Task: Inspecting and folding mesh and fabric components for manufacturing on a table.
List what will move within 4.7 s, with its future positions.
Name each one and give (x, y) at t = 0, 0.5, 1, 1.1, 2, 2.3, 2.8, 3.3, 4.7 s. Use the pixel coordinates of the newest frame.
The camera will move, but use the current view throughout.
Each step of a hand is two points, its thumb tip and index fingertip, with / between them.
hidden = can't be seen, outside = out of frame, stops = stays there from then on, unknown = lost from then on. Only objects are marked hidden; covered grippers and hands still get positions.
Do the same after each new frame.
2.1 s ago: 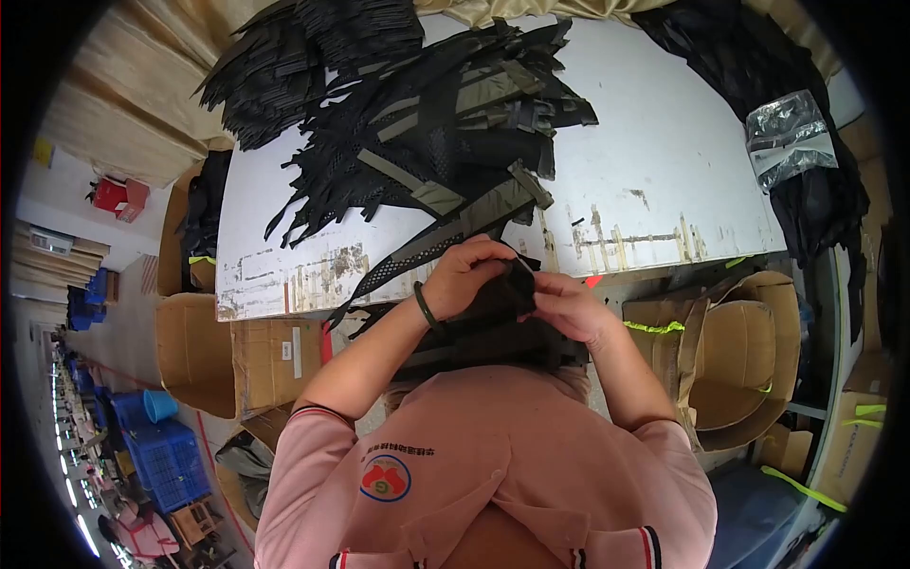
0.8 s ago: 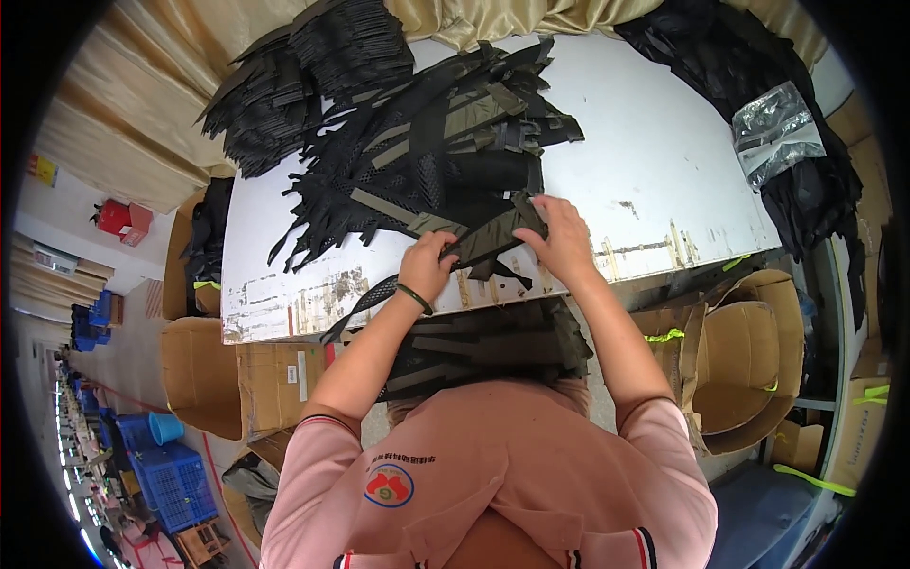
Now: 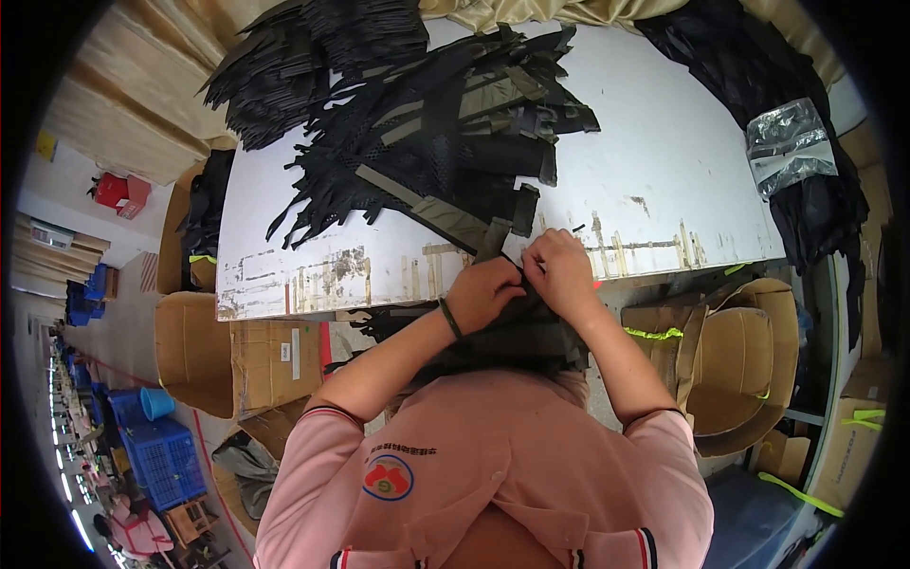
black and olive mesh strip: (512, 310) (520, 313) (484, 328) (507, 335) (507, 332) (509, 331) (528, 348) (498, 339) hidden
black and olive mesh strip: (446, 219) (446, 219) (446, 219) (446, 219) (446, 219) (446, 219) (446, 219) (446, 219) (479, 291)
left hand: (522, 293)/(514, 284) (518, 309)/(507, 302) (509, 292)/(519, 280) (529, 290)/(539, 282) (537, 284)/(532, 294) (545, 288)/(531, 291) (566, 327)/(552, 309) (460, 341)/(451, 331) (503, 278)/(491, 272)
right hand: (532, 252)/(538, 255) (532, 281)/(537, 294) (536, 303)/(514, 283) (549, 302)/(534, 287) (578, 262)/(585, 269) (548, 293)/(559, 291) (558, 289)/(562, 290) (571, 315)/(583, 316) (520, 269)/(514, 248)

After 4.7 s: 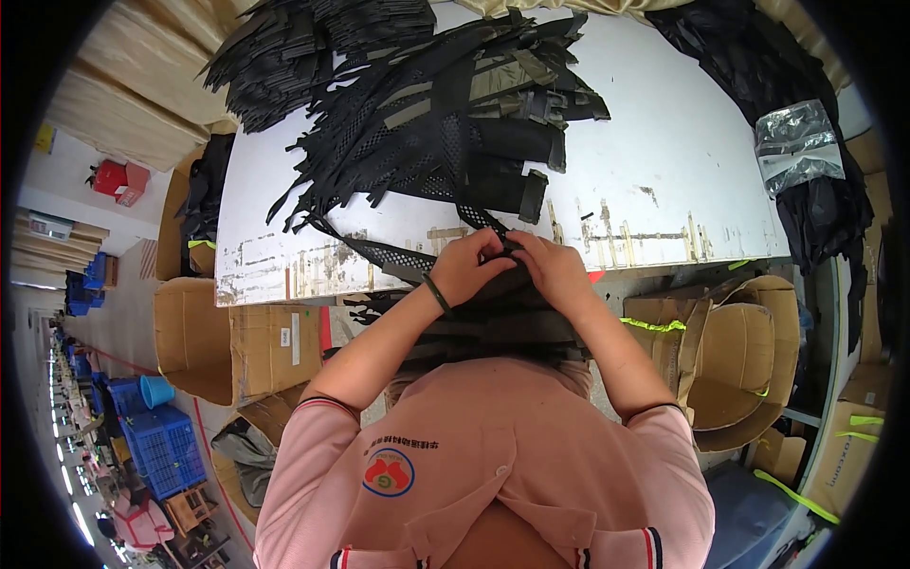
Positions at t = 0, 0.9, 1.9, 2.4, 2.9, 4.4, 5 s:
black and olive mesh strip: (491, 277) (495, 291) (496, 294) (489, 306) (482, 323) hidden hidden
black and olive mesh strip: (451, 135) (451, 135) (451, 135) (451, 135) (453, 140) (515, 291) (526, 299)
left hand: (508, 264)/(497, 257) (509, 278)/(512, 267) (514, 267)/(514, 267) (508, 300)/(513, 288) (466, 190)/(445, 184) (519, 272)/(515, 268) (519, 297)/(508, 289)
right hand: (526, 255)/(520, 233) (538, 260)/(526, 258) (522, 286)/(528, 278) (520, 272)/(526, 267) (564, 316)/(578, 317) (542, 266)/(541, 243) (545, 254)/(548, 270)

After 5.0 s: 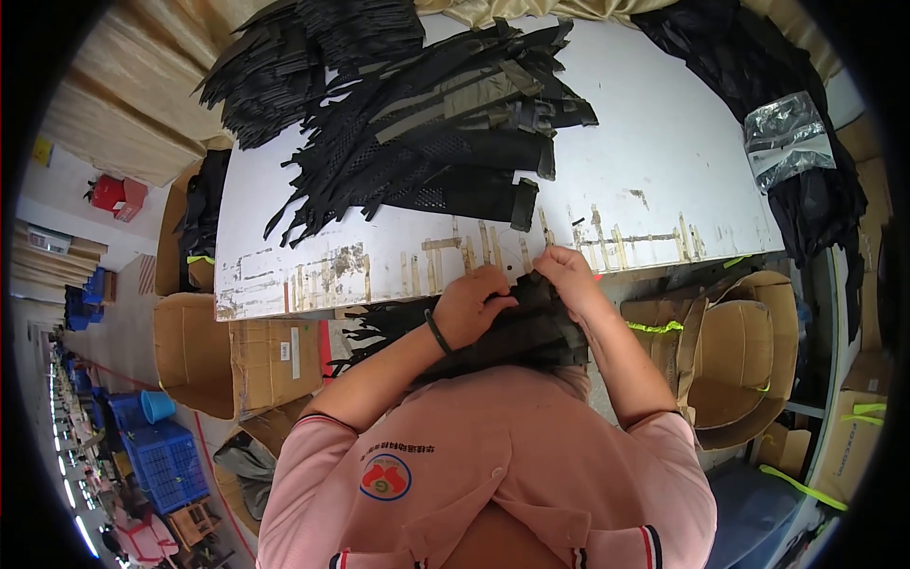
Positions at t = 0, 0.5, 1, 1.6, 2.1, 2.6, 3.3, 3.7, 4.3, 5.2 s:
black and olive mesh strip: (519, 306) (492, 306) (500, 306) (497, 305) (498, 342) (499, 334) hidden hidden hidden hidden
black and olive mesh strip: (472, 198) (472, 198) (472, 198) (472, 198) (472, 198) (472, 198) (504, 300) (504, 306) (522, 303) (510, 299)
left hand: (513, 304)/(501, 297) (499, 279)/(505, 273) (513, 288)/(513, 282) (518, 268)/(519, 285) (461, 360)/(439, 354) (475, 356)/(454, 347) (512, 263)/(506, 266) (506, 285)/(490, 281) (513, 298)/(504, 289) (514, 282)/(517, 267)
right hand: (537, 261)/(541, 276) (526, 291)/(514, 294) (531, 278)/(538, 273) (528, 273)/(532, 277) (562, 332)/(573, 333) (515, 218)/(521, 201) (523, 276)/(535, 257) (523, 283)/(516, 277) (548, 259)/(550, 270) (544, 270)/(546, 266)

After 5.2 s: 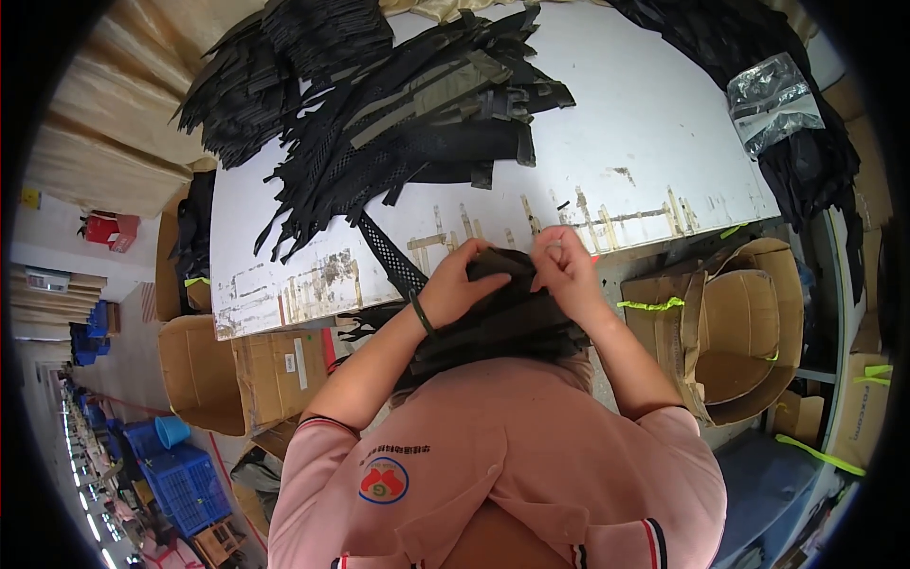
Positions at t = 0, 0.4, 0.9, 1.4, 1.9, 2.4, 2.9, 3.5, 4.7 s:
black and olive mesh strip: (498, 292) (496, 282) (477, 322) (477, 322) hidden hidden hidden hidden hidden
black and olive mesh strip: (472, 142) (472, 142) (472, 142) (449, 188) (490, 268) (494, 289) (492, 296) (493, 288) (477, 329)
black and olive mesh strip: hidden hidden hidden hidden hidden hidden hidden (412, 96) (394, 97)
left hand: (501, 273)/(502, 258) (496, 291)/(494, 285) (433, 317)/(423, 306) (473, 211)/(486, 180) (501, 254)/(494, 254) (502, 271)/(492, 267) (499, 275)/(492, 270) (498, 266)/(499, 255) (387, 136)/(372, 116)
right hand: (531, 259)/(533, 254) (537, 256)/(535, 258) (587, 271)/(596, 259) (495, 193)/(512, 175) (523, 253)/(521, 228) (513, 239)/(517, 237) (514, 254)/(510, 266) (527, 259)/(527, 253) (558, 325)/(548, 317)

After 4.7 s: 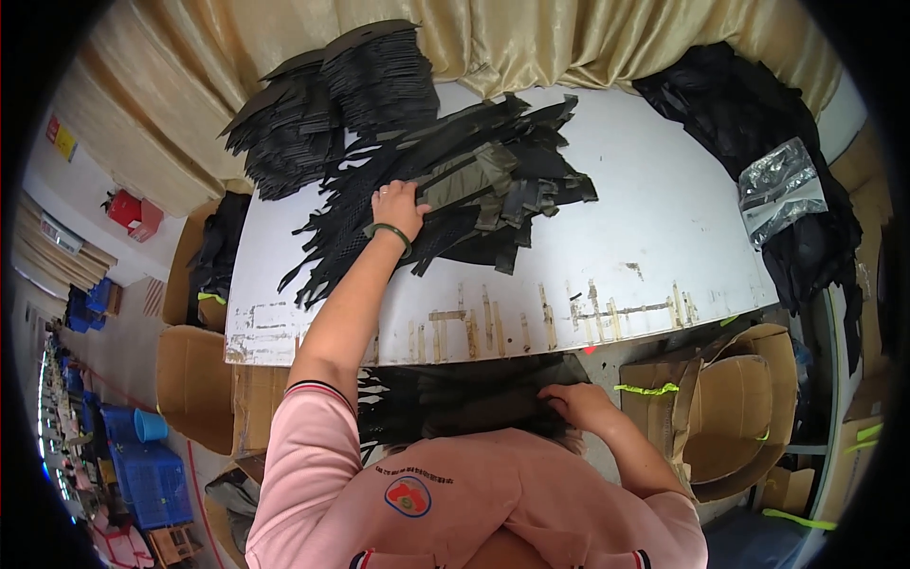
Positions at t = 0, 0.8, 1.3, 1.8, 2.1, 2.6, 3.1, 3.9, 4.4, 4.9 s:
black and olive mesh strip: (441, 174) (514, 366) (514, 382) (507, 383) (504, 388) (522, 387) (508, 373) (497, 389) hidden hidden
black and olive mesh strip: hidden hidden hidden hidden hidden hidden (453, 177) (458, 169) (514, 354) (517, 360)
left hand: (425, 205)/(414, 184) (513, 353)/(512, 347) (518, 366)/(508, 359) (519, 365)/(512, 361) (536, 349)/(544, 342) (544, 367)/(538, 355) (532, 349)/(520, 358) (447, 211)/(451, 193) (508, 370)/(510, 359) (532, 350)/(532, 337)
right hand: (558, 402)/(549, 394) (511, 353)/(526, 323) (533, 352)/(532, 349) (524, 345)/(522, 355) (543, 379)/(530, 357) (564, 351)/(564, 346) (567, 360)/(573, 345) (570, 377)/(582, 356) (551, 325)/(546, 319) (542, 362)/(542, 341)

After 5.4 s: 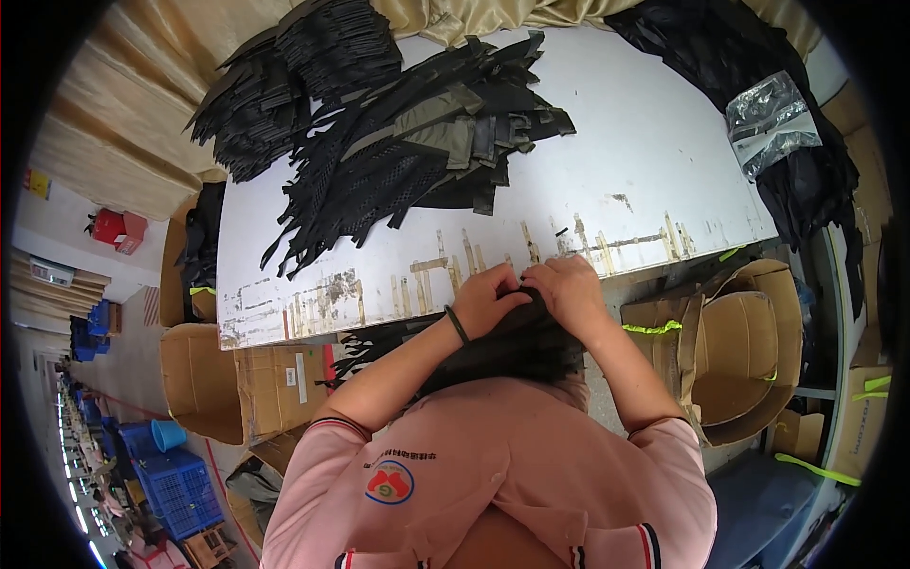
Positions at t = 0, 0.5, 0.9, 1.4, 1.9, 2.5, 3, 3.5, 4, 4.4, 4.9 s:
black and olive mesh strip: (515, 316) (517, 331) (503, 323) (511, 322) (511, 315) (515, 319) (485, 340) (480, 338) (470, 347) (470, 347) hidden
black and olive mesh strip: (427, 112) (427, 112) (427, 112) (427, 112) (427, 112) (427, 112) (427, 112) (443, 150) (463, 180) (493, 254) (508, 297)
loose pile of mesh strips: (408, 139) (408, 139) (408, 139) (408, 139) (408, 139) (408, 139) (409, 143) (419, 157) (424, 167) (433, 176) (433, 176)
left hand: (526, 303)/(512, 297) (529, 312)/(518, 307) (513, 297)/(519, 293) (527, 305)/(527, 304) (528, 291)/(532, 301) (527, 289)/(531, 309) (438, 176)/(429, 132) (442, 196)/(426, 153) (440, 224)/(436, 179) (497, 256)/(491, 246) (516, 282)/(500, 277)
right hand: (538, 282)/(537, 276) (536, 287)/(534, 299) (533, 321)/(521, 315) (548, 293)/(555, 289) (574, 278)/(578, 272) (583, 284)/(587, 277) (565, 353)/(572, 336) (563, 353)/(575, 337) (503, 192)/(510, 198) (518, 275)/(531, 258) (527, 274)/(529, 263)

